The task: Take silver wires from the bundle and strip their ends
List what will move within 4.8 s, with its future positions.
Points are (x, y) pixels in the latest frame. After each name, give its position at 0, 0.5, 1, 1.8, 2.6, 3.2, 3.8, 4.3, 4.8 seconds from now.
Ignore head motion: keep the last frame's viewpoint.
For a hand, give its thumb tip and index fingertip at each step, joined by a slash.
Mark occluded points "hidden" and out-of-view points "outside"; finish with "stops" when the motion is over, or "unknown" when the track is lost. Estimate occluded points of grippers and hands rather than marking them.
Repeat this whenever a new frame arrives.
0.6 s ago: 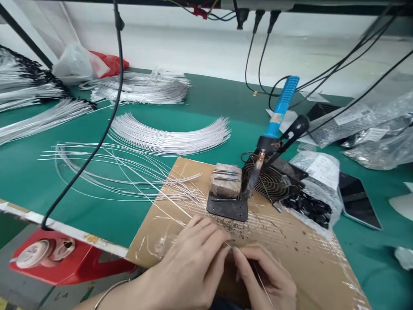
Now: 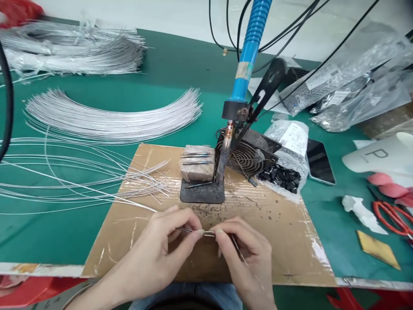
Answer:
pair of long silver wires: (103, 192) (112, 195) (99, 198) (95, 201) (105, 199) (103, 199) (102, 197) (101, 200) (101, 201)
short thin metal wire: (243, 257) (260, 258) (234, 253) (236, 237) (240, 257) hidden hidden hidden hidden
left hand: (200, 228)/(198, 243) (197, 224)/(196, 236) (203, 229)/(203, 243) (199, 221)/(199, 233) (199, 221)/(197, 235) (199, 223)/(196, 238) (197, 224)/(197, 240) (195, 223)/(196, 233) (194, 223)/(196, 232)
right hand: (219, 229)/(210, 238) (243, 226)/(240, 249) (215, 230)/(215, 249) (243, 219)/(217, 221) (211, 224)/(204, 224) (211, 224)/(205, 231) (210, 227)/(205, 234) (210, 224)/(205, 232) (211, 222)/(204, 228)

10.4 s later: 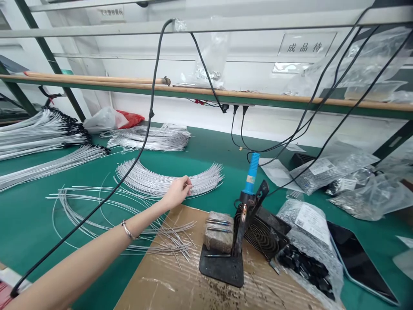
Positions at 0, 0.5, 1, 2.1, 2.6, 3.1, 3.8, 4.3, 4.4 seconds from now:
pair of long silver wires: hidden (160, 188) (137, 224) (137, 242) (132, 242) (148, 243) (165, 247) stops
left hand: (197, 186)/(195, 184) (195, 182)/(192, 181) (168, 280)/(158, 292) outside outside outside (229, 303)/outside (230, 300)/outside (230, 302)/outside

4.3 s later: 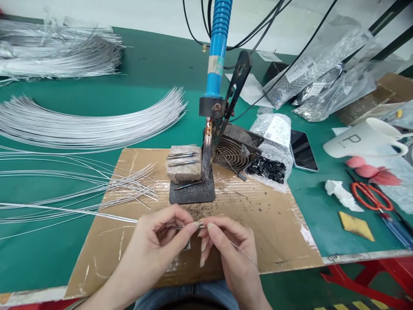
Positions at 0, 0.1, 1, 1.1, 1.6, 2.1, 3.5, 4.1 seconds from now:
short thin metal wire: (237, 247) (237, 249) (237, 247) (237, 248) (236, 247) hidden (228, 247) (234, 248)
left hand: (197, 223)/(196, 233) (197, 224)/(196, 234) (196, 226)/(194, 240) (196, 227)/(194, 241) (194, 226)/(193, 237) (192, 223)/(192, 234) (191, 220)/(191, 229) (192, 223)/(191, 234)
right hand: (210, 225)/(200, 225) (209, 226)/(200, 227) (207, 227)/(204, 234) (208, 229)/(204, 236) (208, 225)/(202, 232) (207, 224)/(201, 229) (203, 224)/(198, 224) (205, 225)/(200, 231)

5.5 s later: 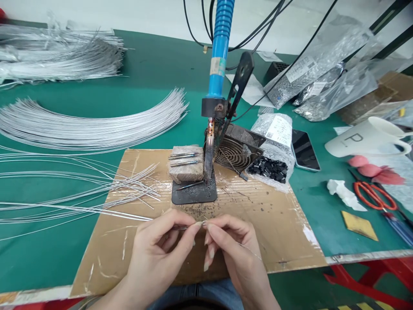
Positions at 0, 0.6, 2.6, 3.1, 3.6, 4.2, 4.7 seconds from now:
pair of long silver wires: hidden hidden hidden (61, 141) outside (23, 216) (71, 213)
short thin metal wire: (244, 246) hidden hidden hidden hidden (230, 258) (233, 265)
left hand: (194, 225)/(194, 235) (194, 225)/(196, 232) (151, 137)/(148, 132) (132, 119)/(130, 122) (102, 201)/(88, 213) (128, 238)/(114, 245) (175, 257)/(189, 243)

